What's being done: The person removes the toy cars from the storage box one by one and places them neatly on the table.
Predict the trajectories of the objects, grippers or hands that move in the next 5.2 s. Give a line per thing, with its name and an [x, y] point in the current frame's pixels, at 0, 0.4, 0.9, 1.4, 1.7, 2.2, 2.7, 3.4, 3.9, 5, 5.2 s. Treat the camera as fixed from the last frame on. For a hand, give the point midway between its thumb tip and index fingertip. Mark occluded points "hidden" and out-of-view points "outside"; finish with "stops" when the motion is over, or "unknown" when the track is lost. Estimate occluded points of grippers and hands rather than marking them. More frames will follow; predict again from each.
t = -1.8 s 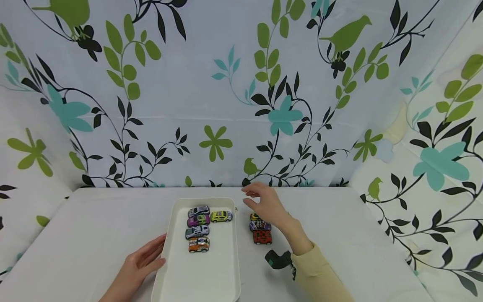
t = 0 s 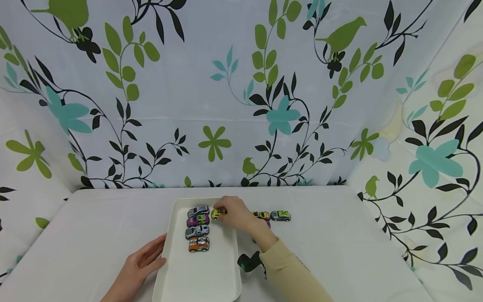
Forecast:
yellow toy car: [220, 213] [224, 211] [234, 215] [242, 216] [250, 217] [265, 219] [274, 221] [281, 224] stops
right hand: [211, 213] [215, 212] [225, 215] [233, 217] [241, 217] [255, 217] [264, 220] [272, 223] [274, 224] stops

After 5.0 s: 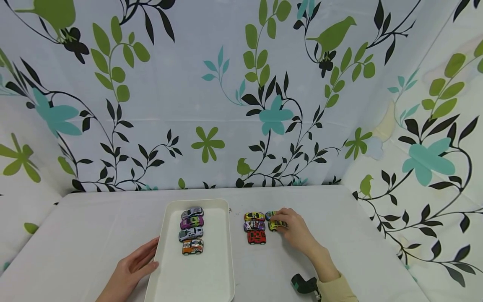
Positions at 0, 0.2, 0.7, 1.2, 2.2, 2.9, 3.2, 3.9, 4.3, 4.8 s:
orange and white toy car: [192, 247] [192, 247] [192, 247] [192, 247] [192, 247] [191, 248] [191, 247] [193, 249] [194, 251] [201, 255]
right hand: [270, 224] [271, 223] [270, 222] [262, 220] [197, 229] [188, 246] [188, 247] [189, 248] [191, 249] [199, 252]

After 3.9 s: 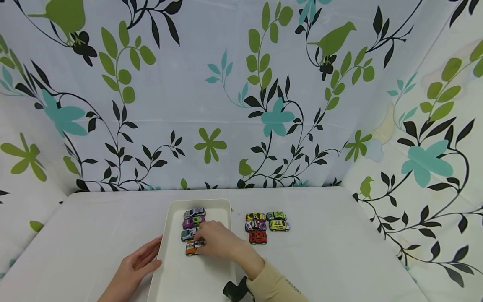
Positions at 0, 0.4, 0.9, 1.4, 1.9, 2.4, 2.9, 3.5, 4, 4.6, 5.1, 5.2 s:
orange and white toy car: [195, 248] [196, 250] [203, 254] [210, 253] [218, 246] [233, 242] [253, 240] [265, 238] [277, 236] stops
right hand: [191, 247] [193, 248] [201, 251] [207, 250] [216, 245] [230, 242] [250, 239] [262, 236] [274, 234] [278, 235] stops

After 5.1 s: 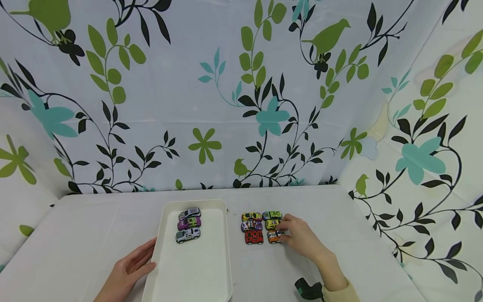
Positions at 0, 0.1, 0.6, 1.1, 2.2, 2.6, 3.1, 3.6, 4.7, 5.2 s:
pale blue and white toy car: [188, 235] [188, 235] [188, 235] [188, 235] [188, 235] [186, 236] [188, 238] [196, 234] [227, 222] [240, 220]
right hand: [273, 234] [274, 234] [272, 231] [244, 230] [184, 231] [185, 235] [188, 236] [194, 232] [223, 219] [237, 218]

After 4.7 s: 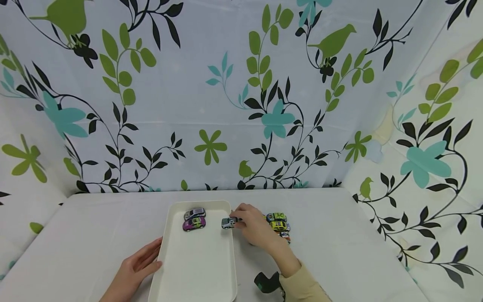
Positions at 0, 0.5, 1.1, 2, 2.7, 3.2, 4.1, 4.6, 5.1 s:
pale blue and white toy car: [232, 222] [245, 221] [266, 218] [292, 214] [298, 216] stops
right hand: [228, 220] [242, 219] [264, 217] [287, 211] [294, 213] [293, 215] [295, 211] [277, 209] [237, 211]

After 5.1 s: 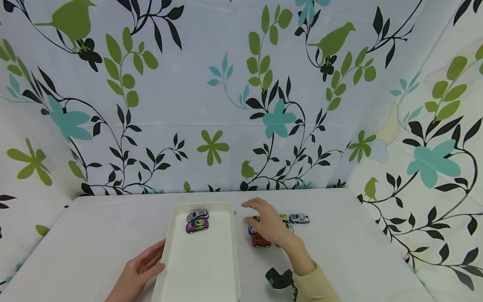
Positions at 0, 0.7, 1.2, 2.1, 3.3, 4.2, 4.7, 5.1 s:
purple and green toy car: [197, 226] [197, 226] [196, 226] [198, 230] [209, 228] [226, 229] [238, 229] [255, 228]
right hand: [239, 212] [206, 214] [198, 221] [200, 228] [211, 226] [229, 226] [240, 227] [256, 226]

